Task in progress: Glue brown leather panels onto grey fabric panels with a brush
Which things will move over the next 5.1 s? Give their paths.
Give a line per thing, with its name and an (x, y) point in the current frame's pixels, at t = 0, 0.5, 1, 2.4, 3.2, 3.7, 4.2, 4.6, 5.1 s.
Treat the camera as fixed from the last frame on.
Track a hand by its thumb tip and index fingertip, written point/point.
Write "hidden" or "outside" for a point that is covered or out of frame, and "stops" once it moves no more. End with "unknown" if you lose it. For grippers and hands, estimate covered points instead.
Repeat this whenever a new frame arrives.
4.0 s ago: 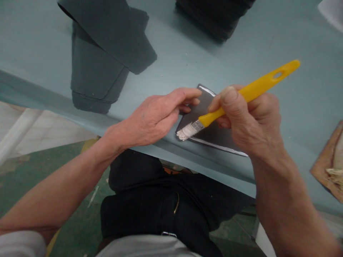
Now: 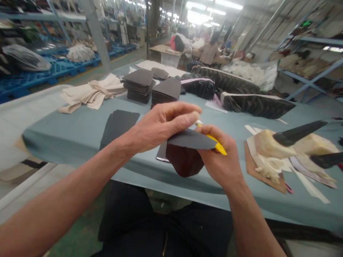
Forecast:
yellow-handled glue brush: (212, 138) (246, 157) hidden (220, 153) stops
brown leather panel with grey backing: (189, 148) (219, 139) (204, 144) (185, 149) stops
left hand: (201, 114)/(195, 119) (192, 164)/(197, 161) (177, 147)/(176, 148) (164, 147)/(161, 142) (168, 151)/(161, 148) (166, 150)/(162, 151) (166, 150)/(163, 152) (166, 151)/(162, 152) (166, 149)/(158, 150)
right hand: (195, 139)/(195, 140) (223, 134)/(228, 133) unknown

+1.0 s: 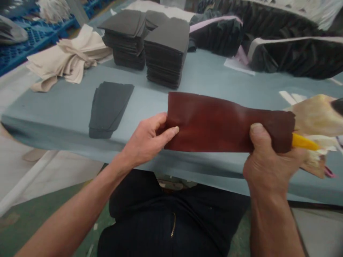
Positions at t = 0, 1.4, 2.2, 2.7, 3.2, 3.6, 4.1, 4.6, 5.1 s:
brown leather panel with grey backing: (228, 126) (197, 132) (198, 133) (199, 133) (199, 133) (199, 134) (193, 131) (190, 129) (189, 129)
left hand: (181, 131)/(180, 130) (165, 128)/(161, 123) (170, 132)/(162, 130) (169, 131)/(163, 133) (168, 131)/(164, 134) (168, 132)/(164, 133) (167, 131)/(158, 132) (167, 130)/(155, 132) (165, 129)/(155, 130)

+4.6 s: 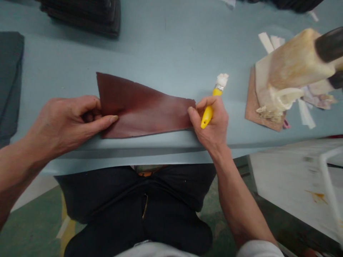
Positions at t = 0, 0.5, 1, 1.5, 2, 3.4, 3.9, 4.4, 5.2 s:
yellow-handled glue brush: (214, 99) (215, 98) (215, 99) (215, 99) (214, 98) (203, 102) (207, 101) (200, 104) (203, 101)
brown leather panel with grey backing: (146, 111) (146, 110) (146, 111) (146, 111) (146, 112) (145, 113) (147, 112) (148, 113) (151, 116)
left hand: (113, 118)/(97, 124) (110, 118)/(100, 120) (110, 116)/(100, 119) (110, 116)/(100, 119) (112, 117)/(101, 119) (114, 119)/(99, 126) (116, 120)/(99, 126) (115, 119)/(99, 126) (114, 117)/(108, 99)
right hand: (190, 109)/(198, 110) (189, 111)/(195, 108) (190, 111)/(195, 109) (191, 112)/(194, 109) (190, 113)/(193, 110) (177, 118)/(179, 118) (184, 115)/(181, 118) (181, 117)/(179, 118) (178, 116)/(178, 117)

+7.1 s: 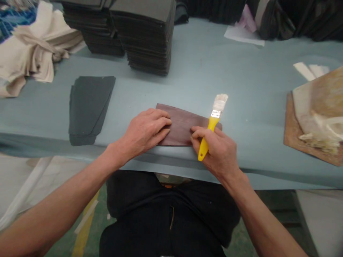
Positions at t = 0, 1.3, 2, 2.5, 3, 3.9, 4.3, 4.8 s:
yellow-handled glue brush: (212, 125) (188, 127) (194, 121) (187, 114) (192, 112) (202, 109) stops
left hand: (169, 129)/(171, 126) (161, 127)/(166, 126) (160, 126)/(165, 118) (161, 126)/(168, 118) (168, 127)/(175, 121) (174, 129)/(181, 116) (168, 127)/(176, 113) (166, 137)/(175, 120)
right hand: (196, 136)/(193, 140) (174, 139)/(173, 141) (179, 132)/(179, 133) (175, 127)/(173, 128) (178, 126)/(175, 124) (187, 122)/(186, 122) (190, 122)/(188, 122) (190, 123)/(189, 122)

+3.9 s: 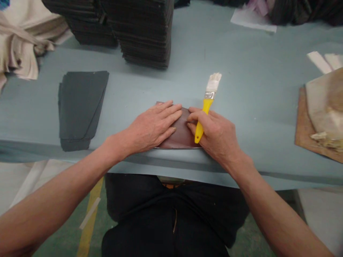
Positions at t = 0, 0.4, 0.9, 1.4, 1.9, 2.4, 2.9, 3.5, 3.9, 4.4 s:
yellow-handled glue brush: (207, 107) (208, 105) (208, 106) (213, 106) (207, 111) (220, 114) (237, 119) (251, 117) (206, 104) (215, 105)
left hand: (175, 130)/(183, 115) (169, 128)/(178, 112) (167, 139)/(176, 120) (167, 143)/(172, 123) (170, 141)/(172, 126) (171, 139)/(177, 124) (162, 134)/(168, 118) (161, 130)/(163, 119) (185, 125)/(190, 123) (166, 120)/(175, 114)
right hand: (190, 123)/(188, 122) (193, 122)/(191, 122) (193, 123)/(191, 122) (192, 128)/(192, 125) (188, 134)/(188, 129) (199, 134)/(200, 132) (213, 136)/(215, 136) (221, 131)/(221, 132) (190, 120)/(187, 120) (199, 122)/(198, 121)

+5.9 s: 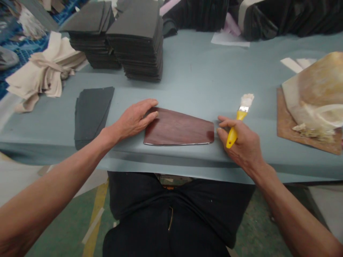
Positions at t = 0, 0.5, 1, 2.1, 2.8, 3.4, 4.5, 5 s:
yellow-handled glue brush: (239, 119) (246, 122) (208, 131) (191, 132) (191, 131) (191, 131) (225, 114) (224, 110)
left hand: (158, 116)/(160, 107) (151, 122)/(153, 116) (158, 160)/(161, 134) (150, 163)/(156, 145) (153, 162)/(149, 138) (148, 167)/(143, 145) (180, 160)/(187, 138) (193, 152)/(199, 130)
right hand: (217, 131)/(218, 127) (223, 130)/(223, 129) (189, 147)/(187, 144) (174, 151)/(176, 143) (174, 151)/(175, 144) (174, 151)/(175, 144) (206, 127)/(208, 121) (203, 126)/(205, 117)

